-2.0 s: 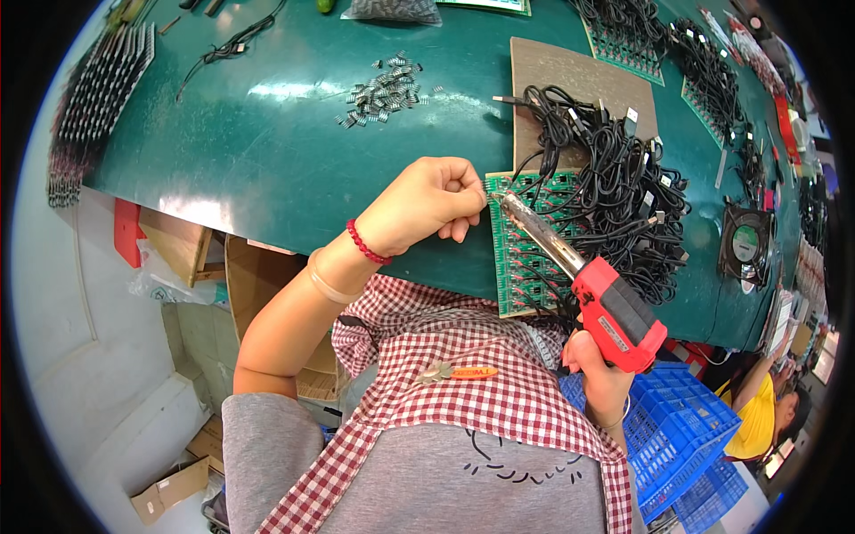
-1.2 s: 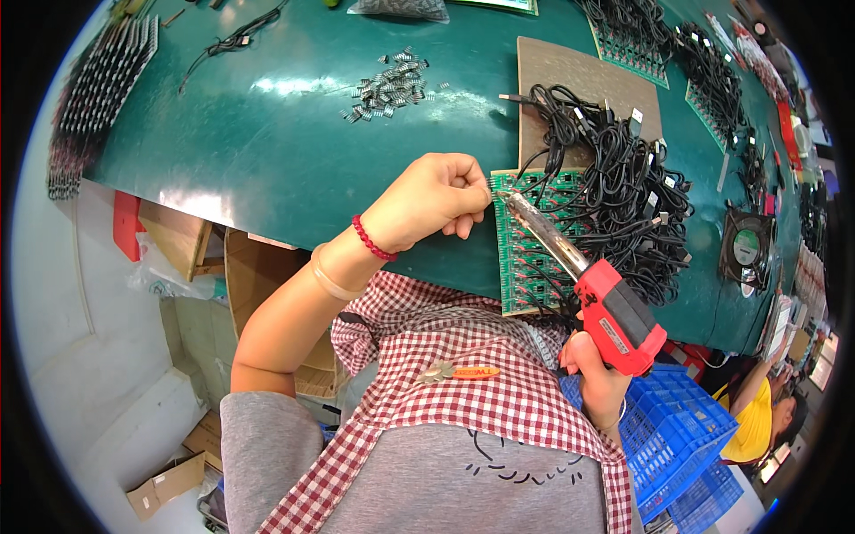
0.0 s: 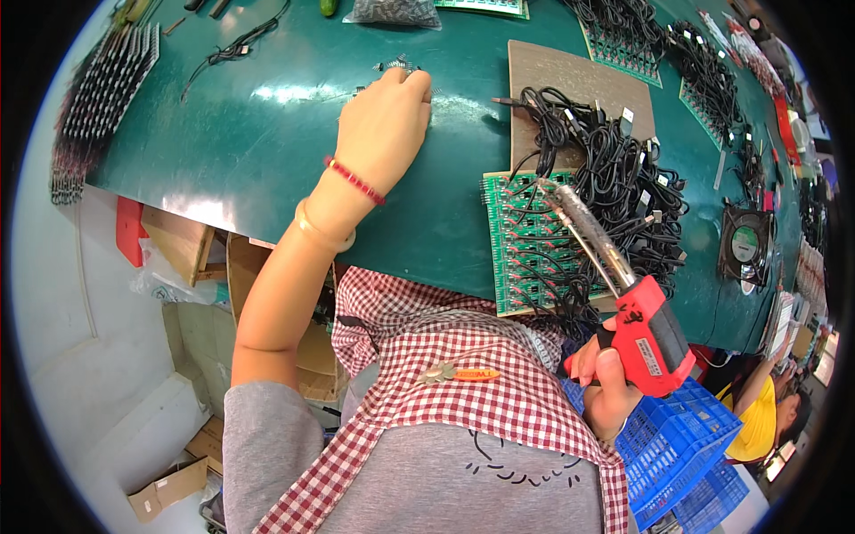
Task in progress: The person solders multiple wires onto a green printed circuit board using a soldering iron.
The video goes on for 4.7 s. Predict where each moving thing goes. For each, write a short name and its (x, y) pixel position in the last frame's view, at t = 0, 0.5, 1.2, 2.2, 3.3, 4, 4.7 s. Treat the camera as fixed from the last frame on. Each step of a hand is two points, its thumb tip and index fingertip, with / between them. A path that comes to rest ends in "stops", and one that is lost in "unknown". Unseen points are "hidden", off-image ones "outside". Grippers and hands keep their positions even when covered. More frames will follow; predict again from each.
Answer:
red soldering gun: (641, 308) (605, 291) (631, 295) (594, 311) (598, 315) (626, 316) (647, 316)
small black capacitor: hidden (542, 334) (488, 243) (488, 212) (488, 212) hidden hidden
left hand: (420, 104)/(414, 100) (536, 332)/(537, 325) (487, 233)/(484, 239) (481, 216)/(477, 220) (482, 216)/(477, 218) (407, 104)/(398, 99) (412, 103)/(406, 99)
right hand: (603, 349)/(608, 317) (544, 344)/(560, 318) (576, 337)/(589, 303) (572, 350)/(567, 354) (567, 358)/(566, 353) (592, 352)/(599, 322) (607, 353)/(613, 323)

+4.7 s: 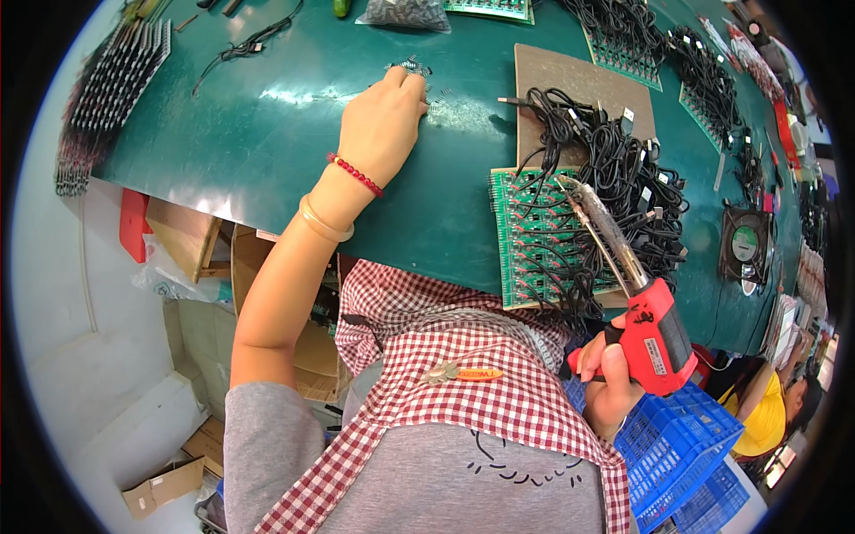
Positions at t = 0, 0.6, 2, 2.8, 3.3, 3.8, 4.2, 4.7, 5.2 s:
red soldering gun: (651, 310) (661, 302) (587, 275) (611, 312) (598, 314) (597, 319) (598, 319) (614, 321) (631, 322)
small black capacitor: hidden hidden (536, 333) (493, 219) (493, 219) (493, 219) (494, 219) (496, 219) hidden
left hand: (422, 103)/(416, 99) (411, 109)/(410, 102) (528, 337)/(528, 329) (491, 218)/(482, 228) unknown
right hand: (612, 347)/(617, 318) (622, 339)/(628, 309) (541, 336)/(549, 313) (585, 353)/(581, 350) (575, 353)/(574, 343) (574, 359)/(571, 352) (576, 357)/(571, 352) (583, 361)/(592, 332) (600, 359)/(604, 328)

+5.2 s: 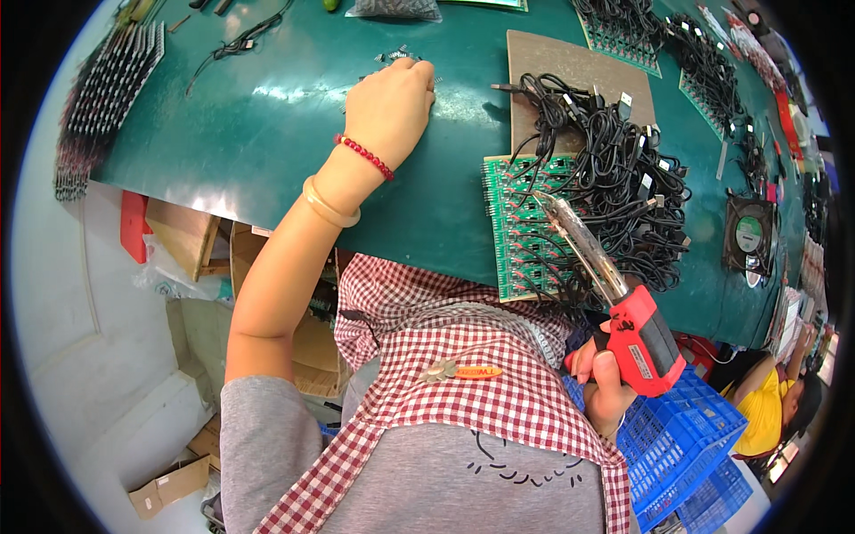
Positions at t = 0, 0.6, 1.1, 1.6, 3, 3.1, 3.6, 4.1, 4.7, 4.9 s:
red soldering gun: (633, 314) (607, 264) (582, 269) (615, 312) (597, 321) (597, 323) (608, 323) (627, 321) (608, 274) (603, 278)
small black capacitor: hidden (538, 327) (529, 322) (491, 228) (492, 222) (492, 222) (491, 221) hidden hidden hidden
left hand: (428, 92)/(419, 86) (536, 321)/(532, 316) (515, 321)/(515, 321) (487, 226)/(480, 235) (484, 227)/(479, 230) (485, 226)/(479, 231) (487, 225)/(479, 229) (430, 76)/(423, 64) (533, 313)/(527, 307) (538, 330)/(534, 327)
right hand: (601, 352)/(605, 320) (541, 337)/(568, 283) (543, 323)/(544, 314) (585, 357)/(591, 328) (573, 360)/(570, 359) (574, 361)/(569, 365) (577, 363)/(589, 335) (592, 359)/(600, 332) (544, 339)/(570, 290) (542, 344)/(564, 301)

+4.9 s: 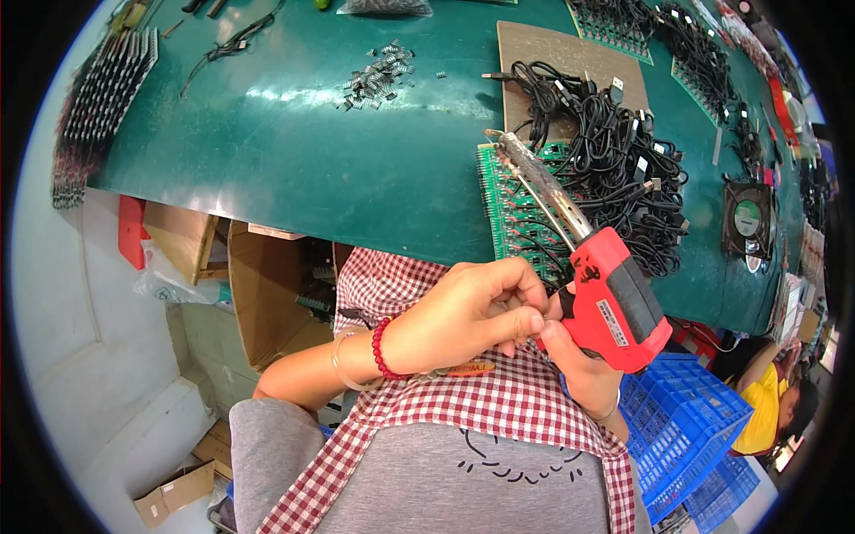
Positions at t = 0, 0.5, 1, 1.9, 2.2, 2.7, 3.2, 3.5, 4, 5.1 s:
red soldering gun: (603, 263) (613, 276) (603, 320) (602, 322) (599, 323) (608, 327) (643, 322) (666, 312) (593, 271) (596, 329)
small black capacitor: (542, 324) (503, 277) (489, 230) (488, 226) (490, 227) (491, 227) hidden hidden hidden hidden
small black capacitor: (441, 75) (441, 75) (441, 75) (441, 75) (441, 75) (441, 75) (480, 153) (506, 214) (543, 323) (488, 243)
left hand: (539, 319)/(534, 315) (495, 280)/(494, 281) (486, 229)/(478, 234) (484, 229)/(476, 234) (485, 230)/(477, 233) (486, 229)/(479, 232) (439, 74)/(429, 66) (440, 82)/(436, 76) (530, 324)/(528, 320) (484, 240)/(478, 247)
right hand: (543, 334)/(564, 288) (555, 330)/(562, 315) (570, 360)/(576, 353) (566, 364)/(570, 353) (567, 363)/(571, 354) (572, 364)/(575, 359) (603, 359)/(610, 319) (629, 346)/(633, 313) (542, 333)/(550, 307) (567, 373)/(571, 364)

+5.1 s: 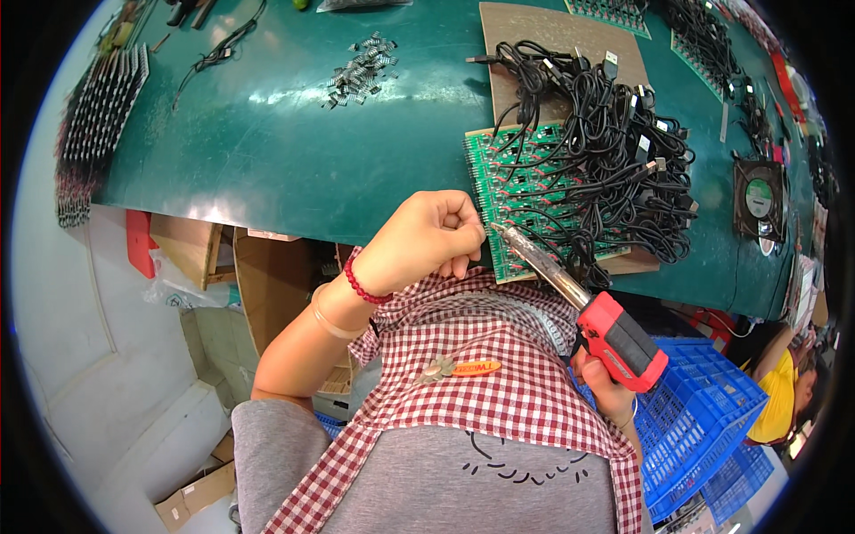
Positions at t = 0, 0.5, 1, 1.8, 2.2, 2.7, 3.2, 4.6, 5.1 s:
red soldering gun: (604, 319) (604, 319) (612, 322) (625, 324) (643, 316) (663, 307) (660, 299) (619, 280) (609, 327)
small black capacitor: hidden hidden hidden hidden hidden hidden hidden (494, 270) (488, 245)
left hand: (481, 231)/(475, 239) (482, 231)/(474, 239) (481, 230)/(475, 238) (480, 232)/(473, 240) (376, 87)/(366, 79) (366, 111)/(362, 108) (371, 117)/(363, 110) (487, 259)/(483, 264) (485, 240)/(478, 252)
right hand: (574, 366)/(579, 356) (573, 365)/(577, 358) (576, 365)/(580, 360) (592, 369)/(586, 362) (612, 363)/(612, 317) (636, 359)/(622, 309) (635, 348)/(624, 303) (571, 332)/(578, 295) (582, 371)/(579, 362)

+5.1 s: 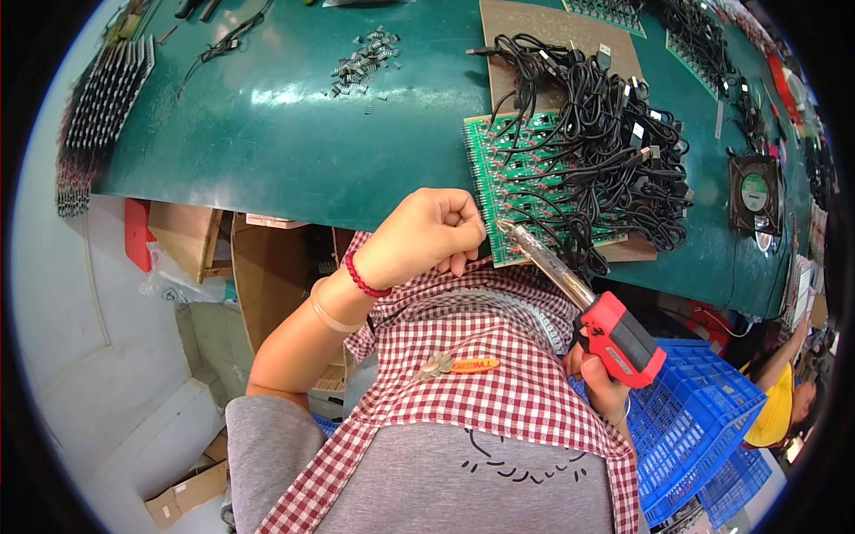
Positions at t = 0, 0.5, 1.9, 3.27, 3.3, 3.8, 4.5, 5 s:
red soldering gun: (607, 318) (599, 319) (636, 316) (553, 231) (549, 233) (621, 314) (607, 328) (607, 329)
small black capacitor: hidden hidden hidden (518, 301) (517, 301) (485, 253) (487, 246) (488, 246)
left hand: (482, 227)/(475, 239) (480, 233)/(474, 238) (382, 100)/(367, 91) (503, 291)/(501, 293) (500, 291)/(500, 294) (482, 240)/(475, 249) (480, 247)/(477, 250) (482, 247)/(477, 250)
right hand: (580, 363)/(577, 354) (570, 358)/(574, 351) (606, 359)/(606, 317) (525, 308)/(536, 275) (523, 309)/(535, 272) (594, 358)/(603, 322) (576, 370)/(580, 358) (572, 370)/(575, 359)

